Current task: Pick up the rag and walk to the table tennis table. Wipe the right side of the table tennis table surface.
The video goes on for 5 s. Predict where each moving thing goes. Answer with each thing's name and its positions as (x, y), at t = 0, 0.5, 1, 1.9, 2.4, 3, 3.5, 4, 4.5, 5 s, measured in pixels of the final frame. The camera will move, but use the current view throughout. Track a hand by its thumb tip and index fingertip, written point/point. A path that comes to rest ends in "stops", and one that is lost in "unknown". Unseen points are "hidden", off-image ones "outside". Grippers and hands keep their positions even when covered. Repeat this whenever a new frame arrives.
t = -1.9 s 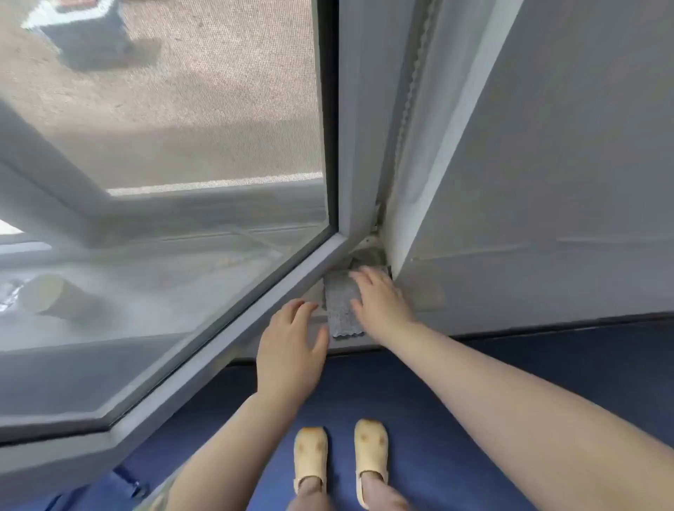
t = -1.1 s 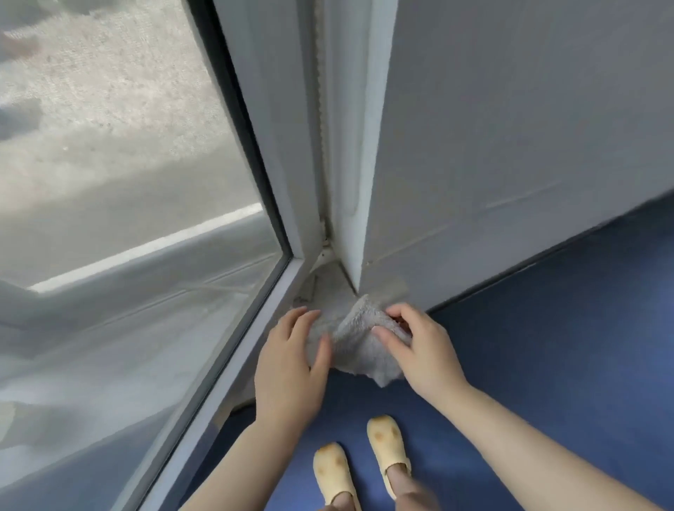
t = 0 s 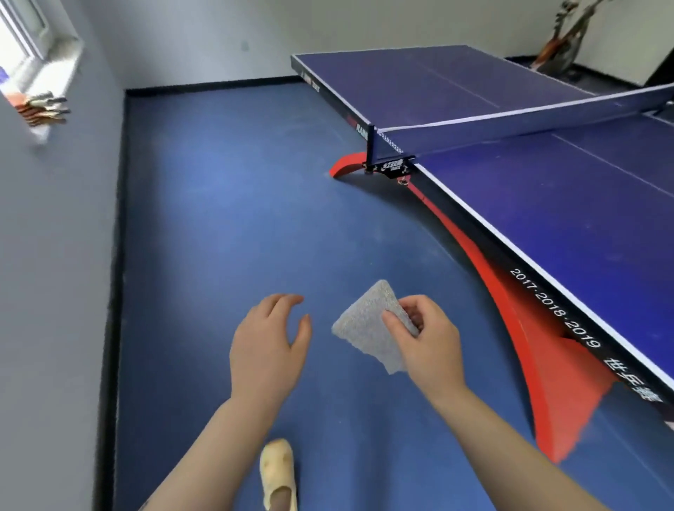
gray cleaning rag: (375, 327) (383, 207) (425, 164) (443, 177) (436, 173) (443, 160) (444, 168) (460, 173) (472, 177) (475, 161)
left hand: (302, 316)/(299, 300) (331, 174)/(332, 169) (386, 133)/(388, 131) (424, 160)/(430, 158) (421, 159)/(430, 150) (410, 159)/(413, 152) (432, 149)/(435, 146) (447, 154)/(449, 157) (454, 150)/(458, 146) (457, 147)/(459, 137)
right hand: (386, 312)/(394, 315) (393, 195)/(398, 195) (433, 153)/(436, 151) (446, 164)/(450, 168) (426, 167)/(428, 161) (435, 147)/(435, 150) (437, 158)/(438, 157) (454, 162)/(458, 162) (466, 166)/(470, 165) (470, 150)/(471, 149)

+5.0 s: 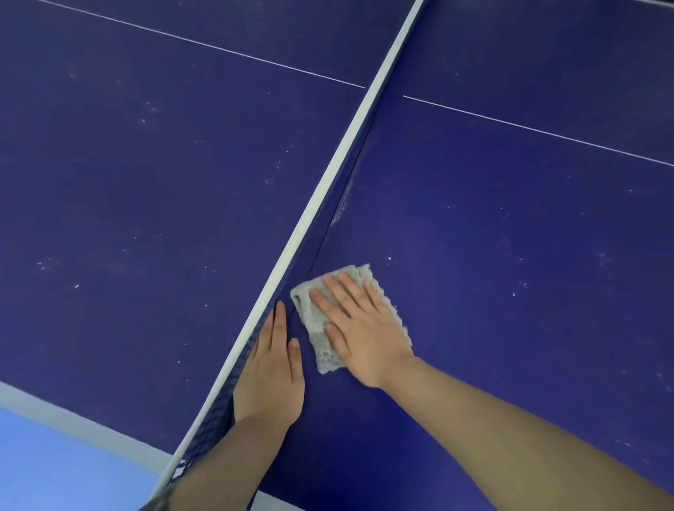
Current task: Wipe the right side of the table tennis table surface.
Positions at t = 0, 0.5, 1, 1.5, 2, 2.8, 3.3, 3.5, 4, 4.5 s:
gray cleaning rag: (350, 317) (351, 262) (356, 267) (382, 347) (417, 423) outside outside outside outside outside
left hand: (294, 334)/(277, 295) (308, 295)/(291, 260) (308, 293)/(292, 259) (311, 313)/(313, 278) (341, 386)/(342, 342) (446, 441)/(446, 396) (459, 447)/(452, 395) (458, 446)/(451, 394) (454, 442)/(451, 393) (454, 442)/(448, 392)
right hand: (329, 320)/(318, 287) (330, 262)/(320, 235) (336, 259)/(341, 227) (362, 338)/(371, 300) (392, 413)/(402, 365) outside/(491, 491) outside/(537, 498) outside outside outside

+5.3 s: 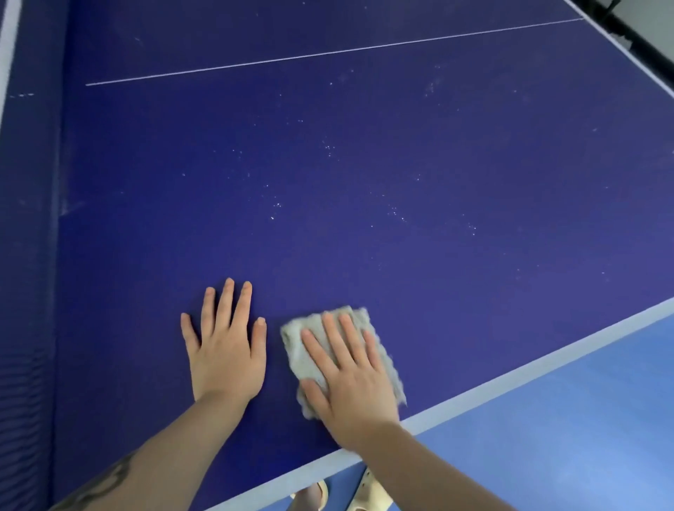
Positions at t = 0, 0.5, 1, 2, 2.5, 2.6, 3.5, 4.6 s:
gray cleaning rag: (341, 362) (356, 319) (448, 306) (484, 276) (455, 294) (460, 268) (347, 269) (259, 197)
left hand: (255, 320)/(240, 285) (261, 315)/(254, 282) (361, 294)/(350, 262) (364, 295)/(349, 260) (367, 294)/(350, 261) (366, 293)/(349, 260) (246, 271)/(221, 242) (185, 246)/(173, 225)
right hand: (306, 373)/(310, 327) (316, 326)/(326, 284) (421, 304)/(422, 271) (457, 282)/(452, 245) (428, 305)/(419, 266) (439, 280)/(427, 244) (318, 279)/(312, 247) (234, 204)/(234, 172)

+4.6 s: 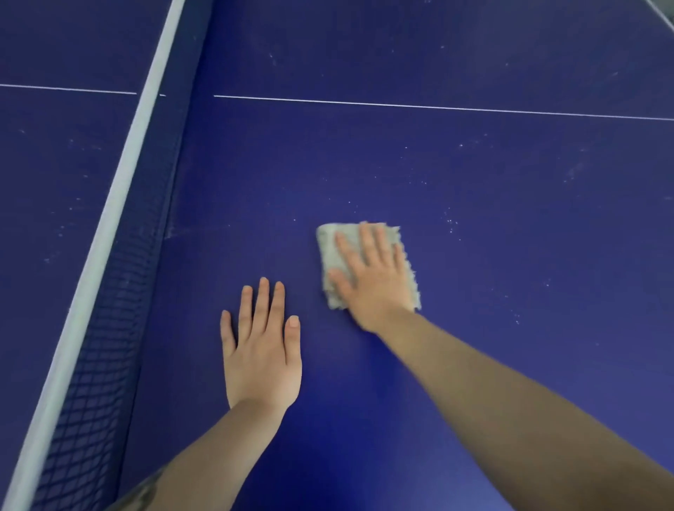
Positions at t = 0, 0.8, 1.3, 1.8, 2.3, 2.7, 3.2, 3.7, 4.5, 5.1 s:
gray cleaning rag: (368, 267) (441, 348) (538, 424) (669, 499) outside outside outside outside (577, 349) outside
left hand: (288, 317)/(274, 282) (300, 333)/(289, 292) (464, 375)/(453, 332) (530, 396)/(519, 353) (557, 419)/(542, 371) (563, 421)/(543, 373) (562, 420)/(544, 372) (485, 315)/(476, 280) (476, 311)/(468, 277) (593, 378)/(592, 339)
right hand: (339, 269)/(346, 231) (406, 338)/(421, 303) (508, 401)/(522, 373) (644, 468)/(657, 442) outside outside outside (673, 408)/outside (552, 341)/(551, 305) outside

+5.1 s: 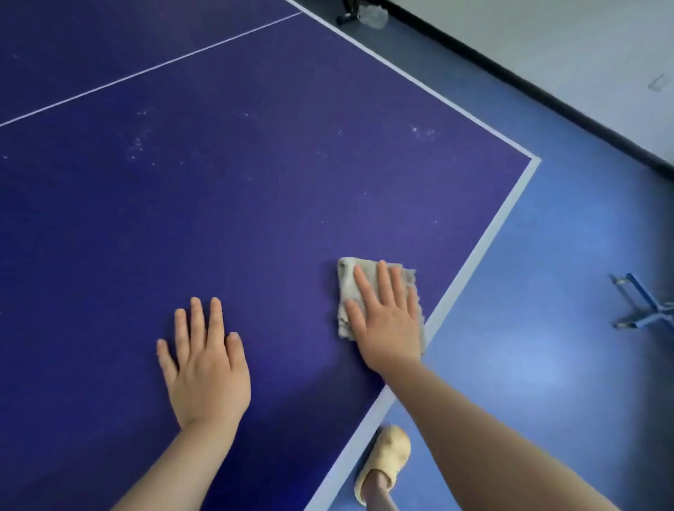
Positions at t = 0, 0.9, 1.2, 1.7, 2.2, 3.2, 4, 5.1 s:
gray cleaning rag: (380, 303) (399, 280) (471, 255) (470, 248) (412, 246) (412, 229) (435, 199) (493, 162)
left hand: (229, 337)/(208, 303) (325, 281)/(299, 254) (326, 280)/(300, 254) (330, 280)/(302, 257) (271, 275)/(245, 249) (268, 272)/(243, 252) (378, 217)/(361, 194) (401, 198)/(374, 182)
right hand: (356, 300)/(362, 268) (376, 287)/(361, 262) (452, 254)/(452, 231) (453, 247)/(451, 228) (388, 247)/(387, 225) (391, 225)/(393, 206) (420, 197)/(411, 180) (476, 160)/(472, 144)

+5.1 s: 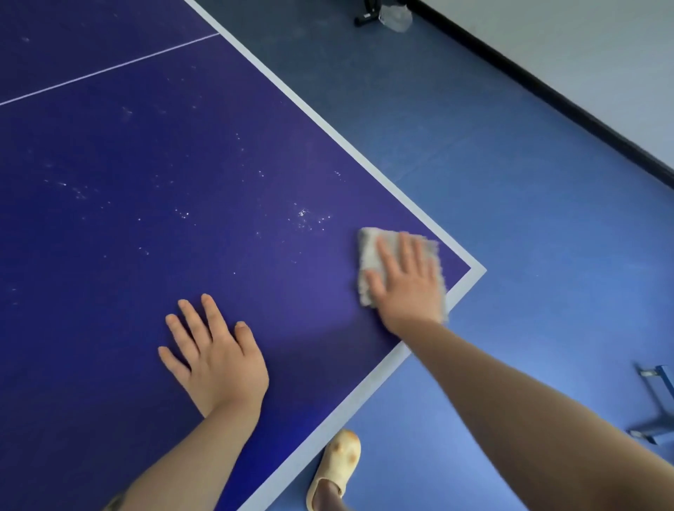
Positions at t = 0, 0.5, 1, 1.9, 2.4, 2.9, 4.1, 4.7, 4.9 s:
gray cleaning rag: (401, 273) (401, 246) (361, 260) (254, 273) (268, 264) (344, 247) (390, 233) (364, 291) (384, 235)
left hand: (236, 327)/(200, 300) (240, 321)/(198, 299) (239, 324)/(204, 302) (189, 325)/(168, 295) (189, 327)/(168, 297) (266, 271)/(241, 249) (270, 270)/(240, 250) (268, 268)/(240, 246) (264, 282)/(234, 262)
right hand: (373, 270)/(382, 239) (377, 243)/(383, 215) (334, 261)/(335, 231) (225, 280)/(225, 248) (240, 273)/(239, 240) (321, 251)/(313, 226) (366, 230)/(368, 207) (342, 312)/(320, 282) (369, 248)/(348, 226)

